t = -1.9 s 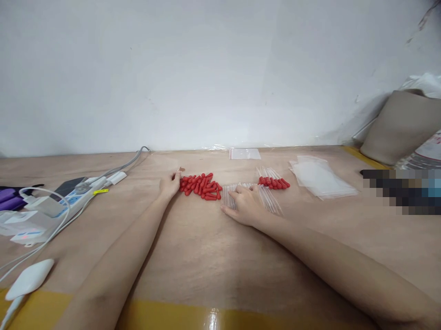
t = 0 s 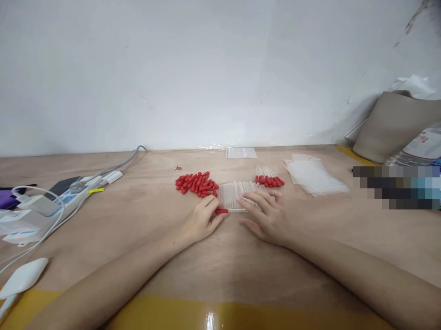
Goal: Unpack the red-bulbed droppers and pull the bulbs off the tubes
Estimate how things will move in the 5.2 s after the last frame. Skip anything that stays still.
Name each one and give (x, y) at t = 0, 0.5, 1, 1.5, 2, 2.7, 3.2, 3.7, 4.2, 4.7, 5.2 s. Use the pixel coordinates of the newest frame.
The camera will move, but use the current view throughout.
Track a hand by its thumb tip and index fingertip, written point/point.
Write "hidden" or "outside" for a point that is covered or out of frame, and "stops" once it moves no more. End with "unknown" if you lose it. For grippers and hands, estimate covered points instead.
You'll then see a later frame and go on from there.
red rubber bulb: (221, 211) (223, 216) (225, 220) (175, 174) hidden hidden hidden hidden hidden hidden hidden
clear dropper tube: (237, 211) (234, 215) (235, 221) (260, 193) (258, 196) hidden hidden hidden hidden hidden hidden
red rubber bulb: hidden hidden hidden hidden hidden (280, 175) (268, 174) (247, 196) (243, 205) (249, 205) (286, 180)
clear dropper tube: hidden hidden hidden hidden hidden hidden hidden (232, 196) (234, 205) (234, 206) (218, 193)
left hand: (225, 213)/(222, 213) (227, 220)/(229, 215) (221, 219)/(222, 223) (184, 172)/(185, 170) (190, 168)/(185, 172) (179, 168)/(179, 169) (197, 195)/(193, 197) (224, 202)/(228, 194) (231, 205)/(233, 203) (224, 203)/(223, 208) (214, 193)/(220, 187)
right hand: (244, 216)/(239, 201) (239, 217)/(234, 213) (248, 219)/(243, 216) (264, 191)/(259, 187) (258, 191)/(259, 189) (276, 174)/(275, 177) (262, 173)/(266, 181) (252, 198)/(248, 198) (242, 207)/(240, 204) (254, 203)/(248, 204) (284, 185)/(282, 182)

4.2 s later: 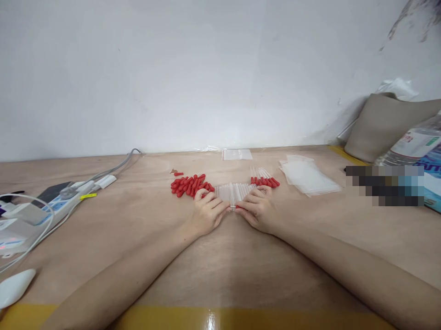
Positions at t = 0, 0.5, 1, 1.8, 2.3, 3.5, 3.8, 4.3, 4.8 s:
red rubber bulb: (238, 208) (244, 208) (281, 182) (275, 190) (279, 193) stops
clear dropper tube: (230, 208) (230, 209) (214, 195) hidden hidden hidden hidden hidden hidden
red rubber bulb: hidden hidden hidden hidden (280, 180) (236, 207) (237, 209) (240, 211) (271, 184)
clear dropper tube: hidden hidden hidden hidden hidden (230, 207) (231, 209) (232, 210) (214, 193)
left hand: (228, 208)/(230, 206) (221, 206)/(220, 211) (210, 196)/(216, 190) (225, 214)/(223, 198) (221, 207)/(221, 196) (228, 206)/(230, 204) (226, 208)/(230, 208) (228, 210)/(230, 212) (210, 197)/(217, 195)
right hand: (239, 209)/(236, 207) (250, 205)/(244, 206) (280, 186)/(278, 183) (271, 187)/(272, 183) (273, 178)/(271, 179) (236, 209)/(234, 205) (240, 208)/(236, 208) (246, 209)/(236, 211) (270, 182)/(266, 182)

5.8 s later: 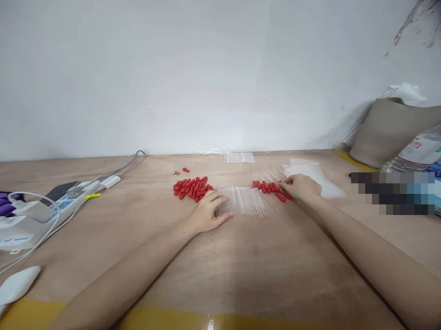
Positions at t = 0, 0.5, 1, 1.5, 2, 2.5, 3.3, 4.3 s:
red rubber bulb: (284, 182) (250, 196) (237, 209) (239, 211) (252, 205) (282, 190) hidden hidden
clear dropper tube: (275, 177) (238, 194) (231, 208) (232, 211) (223, 205) (219, 193) hidden hidden
red rubber bulb: hidden hidden hidden hidden hidden hidden (283, 179) (239, 209)
clear dropper tube: hidden hidden hidden hidden hidden hidden (276, 180) (233, 209)
left hand: (231, 215)/(231, 201) (226, 204)/(228, 192) (231, 207)/(230, 206) (228, 209)/(228, 214) (218, 203)/(220, 211) (215, 197)/(223, 188) (230, 214)/(234, 199) (232, 208)/(232, 208)
right hand: (280, 183)/(285, 186) (253, 194)/(253, 195) (238, 209)/(238, 208) (246, 209)/(241, 211) (259, 203)/(251, 204) (281, 190)/(280, 189) (274, 183)/(279, 187) (241, 212)/(238, 211)

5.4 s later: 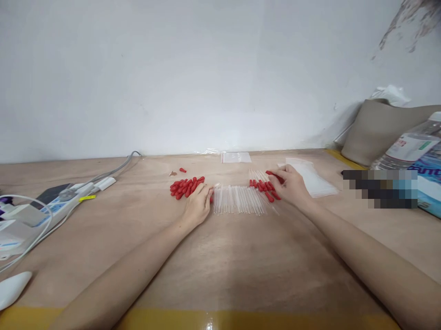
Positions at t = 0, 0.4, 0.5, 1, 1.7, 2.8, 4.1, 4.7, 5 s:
red rubber bulb: (271, 174) (277, 196) (276, 196) hidden hidden hidden hidden hidden hidden
red rubber bulb: hidden hidden hidden (267, 179) (244, 184) (238, 214) (273, 181) hidden hidden
clear dropper tube: hidden hidden hidden hidden (234, 177) (232, 213) (222, 198) hidden hidden
left hand: (210, 192)/(216, 188) (214, 194)/(220, 189) (218, 197)/(221, 192) (231, 214)/(233, 196) (227, 201)/(231, 185) (231, 212)/(229, 212) (226, 211)/(227, 194) (229, 215)/(230, 195) (226, 209)/(228, 190)
right hand: (272, 178)/(267, 175) (276, 194)/(278, 191) (273, 194)/(278, 194) (259, 181)/(267, 186) (246, 182)/(250, 188) (237, 214)/(240, 212) (268, 181)/(268, 184) (252, 184)/(258, 185) (252, 174)/(256, 181)

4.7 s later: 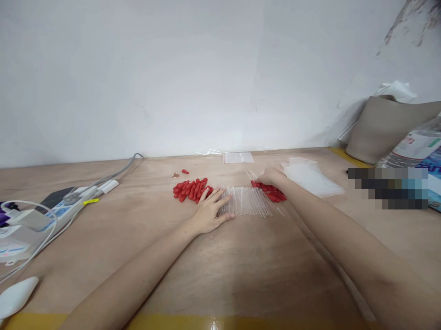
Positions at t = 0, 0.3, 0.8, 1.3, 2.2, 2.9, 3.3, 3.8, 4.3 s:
red rubber bulb: hidden (262, 171) (247, 213) (245, 217) (274, 186) hidden hidden hidden hidden
clear dropper tube: hidden (256, 172) (240, 213) (238, 216) (227, 196) hidden hidden hidden hidden
red rubber bulb: hidden hidden (254, 184) (254, 184) (254, 184) (254, 184) (249, 194) (243, 209) (243, 215)
clear dropper tube: hidden hidden (250, 174) (250, 174) (250, 174) (250, 174) (251, 172) (239, 211) (239, 216)
left hand: (234, 216)/(233, 196) (230, 211)/(232, 192) (234, 214)/(238, 212) (234, 215)/(235, 215) (225, 195)/(231, 191) (240, 216)/(240, 196) (241, 216)/(240, 195) (235, 213)/(241, 206) (234, 216)/(239, 214)
right hand: (255, 184)/(262, 185) (255, 174)/(259, 181) (242, 215)/(243, 213) (246, 217)/(246, 217) (270, 186)/(271, 186) (262, 178)/(264, 182) (256, 178)/(261, 180) (247, 214)/(242, 212) (247, 216)/(242, 214)

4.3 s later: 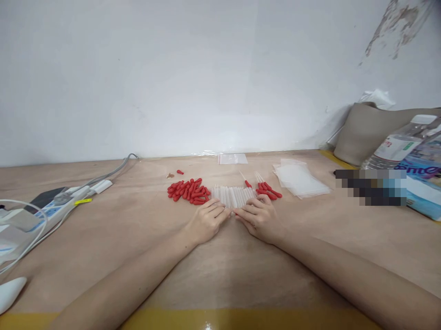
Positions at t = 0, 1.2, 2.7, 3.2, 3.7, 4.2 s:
red rubber bulb: (235, 214) (249, 209) hidden hidden hidden hidden
clear dropper tube: (230, 214) (216, 208) hidden hidden hidden hidden
red rubber bulb: hidden hidden hidden (249, 184) (234, 201) (234, 206)
clear dropper tube: hidden hidden hidden (237, 184) (229, 200) (229, 206)
left hand: (226, 215)/(231, 213) (212, 212)/(220, 209) (237, 222)/(238, 199) (229, 205)/(230, 187) (227, 206)/(233, 203) (226, 210)/(231, 208)
right hand: (238, 215)/(234, 212) (254, 213)/(242, 212) (266, 184)/(268, 183) (249, 186)/(247, 184) (238, 204)/(232, 203) (240, 210)/(232, 209)

